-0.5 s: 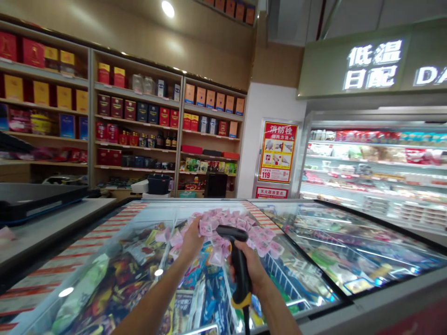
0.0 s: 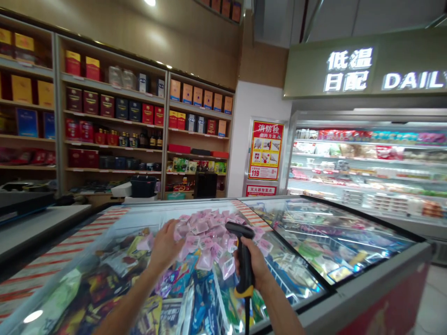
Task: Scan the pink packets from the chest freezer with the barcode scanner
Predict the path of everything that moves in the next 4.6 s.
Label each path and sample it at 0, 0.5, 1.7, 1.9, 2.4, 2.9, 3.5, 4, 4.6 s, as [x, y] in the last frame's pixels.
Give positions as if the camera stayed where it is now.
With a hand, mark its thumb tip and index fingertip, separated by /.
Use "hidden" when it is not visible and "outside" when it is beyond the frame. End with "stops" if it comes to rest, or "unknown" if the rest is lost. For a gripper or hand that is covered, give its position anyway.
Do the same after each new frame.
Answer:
black and yellow barcode scanner: [244, 257] [245, 248] [158, 242] [138, 245] [146, 245] [154, 246] [133, 250] [87, 282] [80, 312]
small pink packet: [145, 242] [177, 232] hidden hidden hidden hidden hidden hidden hidden
small pink packet: hidden hidden hidden hidden hidden hidden [223, 266] [193, 245] [173, 241]
left hand: [178, 238]/[177, 222] [181, 230]/[173, 227] [162, 225]/[166, 234] [142, 229]/[145, 239] unknown
right hand: [242, 236]/[236, 243] [246, 231]/[240, 239] [173, 233]/[175, 230] [151, 253]/[160, 238] [170, 231]/[177, 226] [193, 222]/[195, 221] [235, 274]/[235, 269] [202, 232]/[202, 233] [187, 236]/[185, 236]

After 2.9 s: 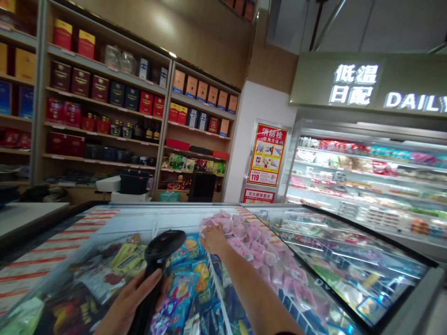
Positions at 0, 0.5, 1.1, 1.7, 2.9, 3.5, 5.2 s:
black and yellow barcode scanner: [154, 277] [126, 297] outside outside outside outside outside
small pink packet: hidden [251, 292] [207, 257] [180, 256] [160, 256] [151, 255] [151, 255]
left hand: [158, 272]/[160, 282] [150, 269]/[153, 276] [99, 309]/outside outside outside outside unknown
right hand: [198, 235]/[199, 232] [262, 318]/[260, 308] [216, 254]/[216, 255] [193, 255]/[189, 255] [165, 255]/[163, 253] [231, 280]/[229, 267] [239, 261]/[243, 271]

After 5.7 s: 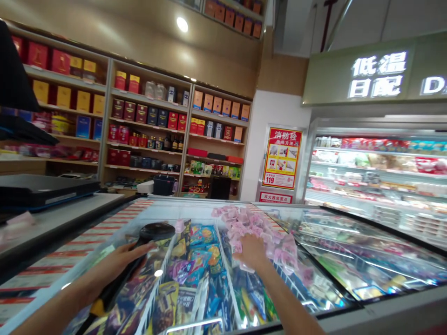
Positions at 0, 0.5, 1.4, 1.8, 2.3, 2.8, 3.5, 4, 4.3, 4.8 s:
black and yellow barcode scanner: [136, 258] [138, 253] [153, 262] [124, 260] hidden hidden [118, 269] [123, 261] [135, 259] [141, 259]
small pink packet: [237, 246] [224, 226] [216, 230] [210, 232] [183, 224] [175, 225] hidden hidden hidden hidden
small pink packet: hidden hidden hidden hidden hidden hidden [221, 243] [209, 233] [209, 222] [209, 226]
left hand: [157, 239]/[145, 263] [157, 238]/[146, 261] [171, 246]/[158, 268] [149, 237]/[136, 262] unknown
right hand: [238, 254]/[239, 244] [221, 231]/[226, 220] [214, 235]/[218, 227] [208, 237]/[213, 231] [183, 229]/[187, 220] [215, 232]/[215, 227] [223, 243]/[219, 237] [207, 234]/[206, 229] [215, 219]/[214, 221] [212, 225]/[214, 223]

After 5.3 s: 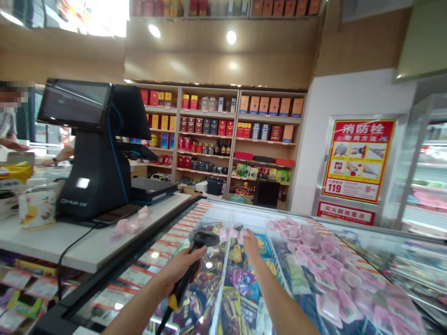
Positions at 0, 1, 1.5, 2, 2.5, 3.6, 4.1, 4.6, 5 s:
black and yellow barcode scanner: [191, 265] [211, 270] [211, 275] [215, 274] [207, 271] [216, 266] [213, 264] [222, 266] [226, 271]
small pink packet: hidden [299, 254] [278, 251] [266, 250] [260, 246] [246, 240] [246, 240] hidden hidden
small pink packet: hidden hidden hidden hidden hidden [304, 249] [300, 252] [280, 247] [265, 243]
left hand: [208, 245]/[202, 260] [229, 254]/[220, 268] [231, 260]/[220, 273] [232, 263]/[223, 283] [224, 258]/[217, 274] [233, 255]/[223, 271] [231, 250]/[222, 265] [239, 253]/[231, 266] [244, 261]/[234, 278]
right hand: [244, 237]/[241, 229] [298, 262]/[294, 250] [274, 258]/[274, 238] [264, 256]/[263, 240] [258, 253]/[258, 239] [309, 258]/[312, 251] [308, 265]/[307, 252] [284, 256]/[283, 238] [269, 253]/[271, 234]

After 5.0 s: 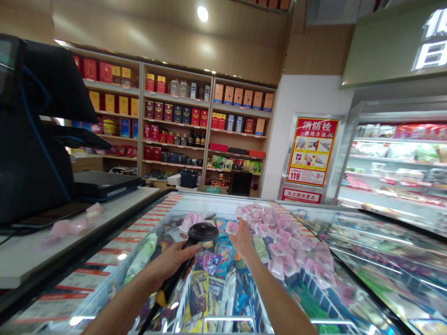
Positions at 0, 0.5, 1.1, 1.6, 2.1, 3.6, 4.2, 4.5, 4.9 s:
black and yellow barcode scanner: [186, 256] [179, 255] [158, 249] [171, 248] [182, 252] [161, 248] [162, 250] [179, 253] [180, 253]
small pink packet: [232, 227] [225, 227] [214, 225] hidden hidden hidden hidden hidden hidden
small pink packet: hidden hidden hidden hidden [260, 227] [220, 227] [205, 224] hidden hidden
left hand: [204, 244]/[194, 261] [198, 242]/[189, 261] [176, 233]/[170, 250] [188, 234]/[179, 252] [200, 237]/[192, 252] [179, 231]/[172, 250] [180, 234]/[172, 252] [196, 237]/[190, 254] [200, 240]/[190, 256]
right hand: [234, 235]/[237, 219] [228, 234]/[231, 219] [216, 231]/[215, 222] [223, 228]/[226, 216] [261, 231]/[263, 223] [220, 232]/[223, 220] [208, 228]/[212, 215] [253, 229]/[253, 218] [253, 233]/[252, 219]

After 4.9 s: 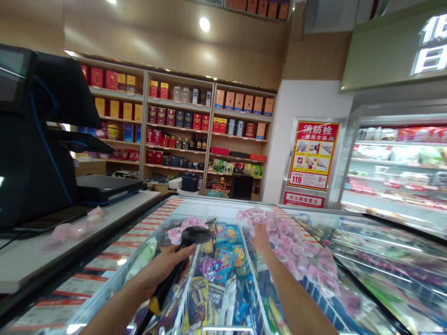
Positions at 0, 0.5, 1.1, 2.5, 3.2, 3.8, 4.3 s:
black and yellow barcode scanner: [179, 259] [174, 264] [180, 259] [153, 253] [194, 260] [188, 264] [184, 267]
small pink packet: [254, 230] [244, 234] [238, 232] [211, 228] hidden hidden hidden
small pink packet: hidden hidden hidden hidden [278, 271] [247, 237] [234, 233]
left hand: [199, 245]/[188, 262] [193, 247]/[184, 262] [198, 244]/[190, 260] [173, 235]/[165, 258] [211, 250]/[201, 265] [205, 249]/[201, 264] [204, 252]/[200, 267]
right hand: [253, 238]/[253, 224] [243, 241]/[245, 229] [239, 241]/[239, 225] [211, 234]/[213, 224] [271, 250]/[271, 241] [249, 243]/[249, 225] [232, 238]/[239, 221]

